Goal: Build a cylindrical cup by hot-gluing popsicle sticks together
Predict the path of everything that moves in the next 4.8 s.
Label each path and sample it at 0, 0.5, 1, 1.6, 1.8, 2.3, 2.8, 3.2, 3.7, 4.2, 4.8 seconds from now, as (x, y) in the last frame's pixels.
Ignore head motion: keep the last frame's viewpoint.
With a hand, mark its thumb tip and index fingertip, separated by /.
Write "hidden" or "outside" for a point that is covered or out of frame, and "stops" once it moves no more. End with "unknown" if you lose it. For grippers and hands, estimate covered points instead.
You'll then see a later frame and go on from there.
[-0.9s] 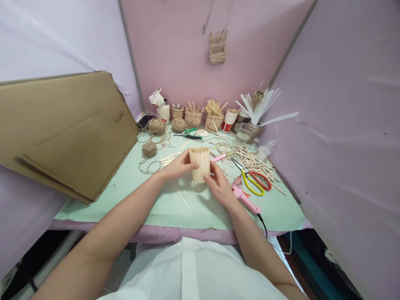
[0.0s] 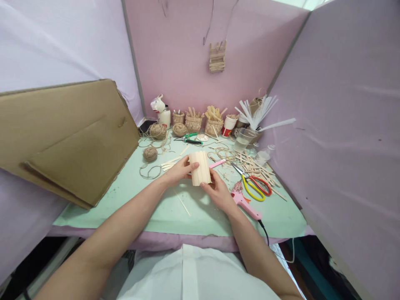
popsicle stick cup: (200, 168) (204, 175) (205, 176) (203, 176) (202, 177) (201, 177) (201, 177) (201, 177) (201, 177) (202, 176) (191, 167)
small bunch of popsicle sticks: (170, 164) (170, 164) (170, 164) (180, 164) (181, 163) (182, 162) (182, 149) (181, 144) (178, 145) stops
left hand: (200, 162)/(199, 158) (205, 187)/(206, 168) (177, 148)/(179, 152) (182, 168)/(177, 154) (176, 170)/(176, 161) (173, 169)/(175, 161) (175, 158)/(175, 153) (179, 145)/(178, 140) (188, 138)/(187, 142) (202, 187)/(209, 163) (196, 173)/(195, 155)
right hand: (201, 182)/(204, 166) (216, 177)/(222, 163) (200, 175)/(216, 157) (201, 176)/(212, 160) (199, 177)/(211, 160) (199, 178)/(208, 162) (199, 178)/(208, 163) (199, 178)/(208, 163) (198, 182)/(215, 161) (202, 178)/(217, 161) (243, 209)/(247, 205)

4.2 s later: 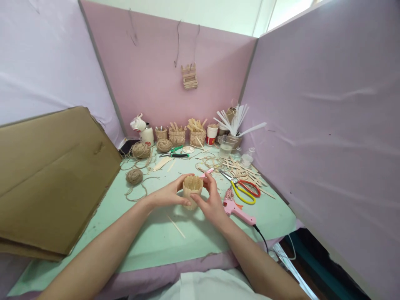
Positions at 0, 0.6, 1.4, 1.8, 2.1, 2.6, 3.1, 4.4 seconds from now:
popsicle stick cup: (193, 191) (181, 184) (178, 183) (180, 184) (178, 184) (180, 187) stops
pink hot glue gun: (236, 210) (234, 209) (218, 190) (219, 192) (222, 196) stops
loose length of jute twine: (210, 162) (210, 162) (210, 162) (210, 162) (210, 162) (203, 163) (209, 147) (159, 163)
left hand: (192, 204)/(197, 177) (185, 190)/(183, 171) (184, 190)/(181, 173) (186, 192)/(182, 174) (184, 189)/(181, 172) (186, 195)/(184, 176) (186, 197)/(185, 177) (138, 181)/(137, 168)
right hand: (192, 195)/(204, 174) (237, 218)/(241, 213) (219, 194)/(225, 193) (219, 196)/(225, 192) (225, 168)/(224, 168) (204, 165)/(206, 162) (206, 132)/(207, 132) (152, 165)/(144, 165)

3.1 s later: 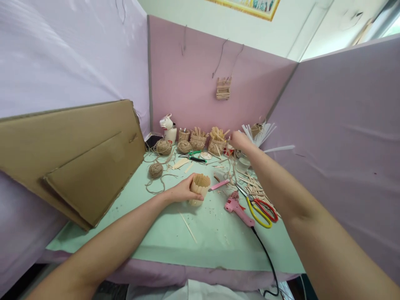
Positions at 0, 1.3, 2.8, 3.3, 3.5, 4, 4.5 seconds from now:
loose length of jute twine: (230, 157) (177, 161) hidden (170, 90) (176, 87) (182, 119) (214, 100)
large ball of jute twine: (164, 148) (164, 148) (164, 148) (164, 148) (164, 148) (165, 147) (157, 106)
left hand: (203, 200)/(204, 180) (159, 174)/(160, 161) (154, 178)/(157, 167) (153, 176)/(154, 166) (160, 176)/(155, 165) (165, 153)/(163, 139) (163, 108)/(154, 98)
right hand: (230, 141)/(231, 141) (173, 161)/(166, 160) unknown

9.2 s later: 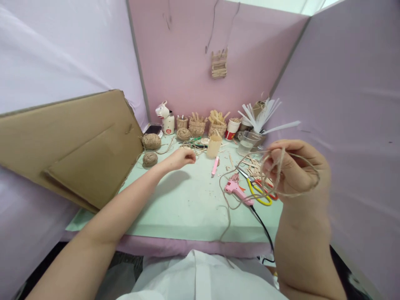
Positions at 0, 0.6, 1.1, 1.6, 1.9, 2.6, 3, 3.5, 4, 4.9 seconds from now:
pink hot glue gun: (236, 190) (236, 190) (236, 190) (236, 190) (234, 184) (324, 198) (317, 206) (278, 190) (278, 197) (278, 197)
loose length of jute twine: (262, 175) (269, 157) (200, 154) (180, 179) (180, 179) (180, 179) (180, 179) (180, 179) (180, 179) (165, 185)
yellow-handled scissors: (256, 190) (256, 190) (256, 190) (256, 190) (256, 190) (253, 180) (245, 171) (237, 162) (246, 170) (246, 170)
red-handled scissors: (267, 188) (267, 188) (267, 188) (267, 188) (267, 188) (268, 185) (255, 171) (245, 160) (250, 165) (250, 165)
large pile of popsicle sticks: (255, 168) (255, 168) (255, 168) (255, 168) (255, 168) (255, 168) (266, 166) (258, 159) (261, 165) (261, 165)
left hand: (195, 162)/(194, 163) (232, 152)/(243, 166) (182, 112)/(182, 125) (181, 158)/(182, 145) (188, 160)/(188, 151) (276, 212)/(281, 206) (280, 195)/(283, 189) (271, 173)/(273, 169) (209, 143)/(207, 147) (174, 160)/(174, 162)
right hand: (273, 151)/(274, 150) (272, 127)/(273, 130) (306, 80)/(315, 82) (214, 185)/(212, 176) (228, 192)/(234, 183) (323, 207)/(330, 197) (316, 213)/(320, 202) (281, 196)/(280, 191) (233, 179)/(235, 186) (168, 191)/(170, 193)

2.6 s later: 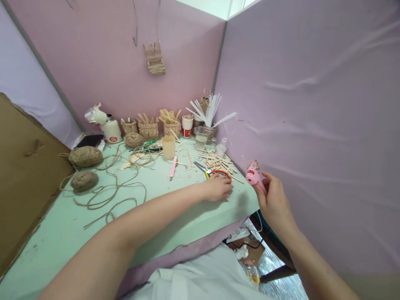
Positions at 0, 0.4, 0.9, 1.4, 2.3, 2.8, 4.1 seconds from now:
pink hot glue gun: (254, 177) (253, 184) (229, 177) (231, 183) stops
loose length of jute twine: (116, 197) (116, 197) (116, 197) (116, 197) (102, 214) (129, 183) (149, 199)
yellow-handled scissors: (209, 173) (203, 166) (195, 159) (196, 168) stops
red-handled scissors: (221, 175) (211, 165) (201, 156) (204, 161) stops
large pile of popsicle sticks: (217, 163) (218, 158) (212, 152) (215, 157) stops
left hand: (230, 198)/(234, 190) (232, 181)/(235, 174) (223, 163)/(225, 158) (154, 149)/(154, 152) (116, 176)/(118, 178) (116, 158)/(120, 158) (150, 175)/(149, 171)
right hand: (256, 183)/(260, 173) (254, 188)/(257, 179) (232, 182)/(232, 177) (183, 181)/(188, 187) (115, 216)/(118, 218) (164, 144)/(168, 145) (152, 173)/(148, 174)

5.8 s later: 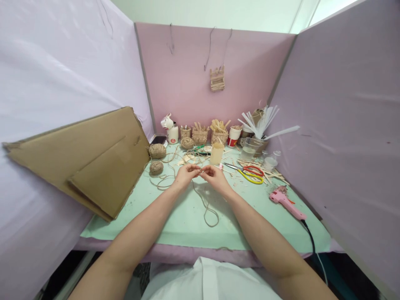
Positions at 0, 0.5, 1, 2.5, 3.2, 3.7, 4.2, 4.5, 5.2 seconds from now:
left hand: (204, 171)/(200, 168) (205, 174)/(202, 175) (207, 175)/(200, 170) (203, 170)/(197, 167) (205, 170)/(199, 168) (204, 173)/(200, 173) (205, 176)/(200, 180) (205, 171)/(200, 175) (203, 166)/(200, 169)
right hand: (200, 173)/(201, 171) (205, 172)/(203, 173) (204, 171)/(203, 169) (205, 171)/(204, 173) (209, 164)/(209, 168) (205, 169)/(205, 172) (204, 172)/(204, 174) (202, 170)/(202, 169) (202, 175)/(202, 178)

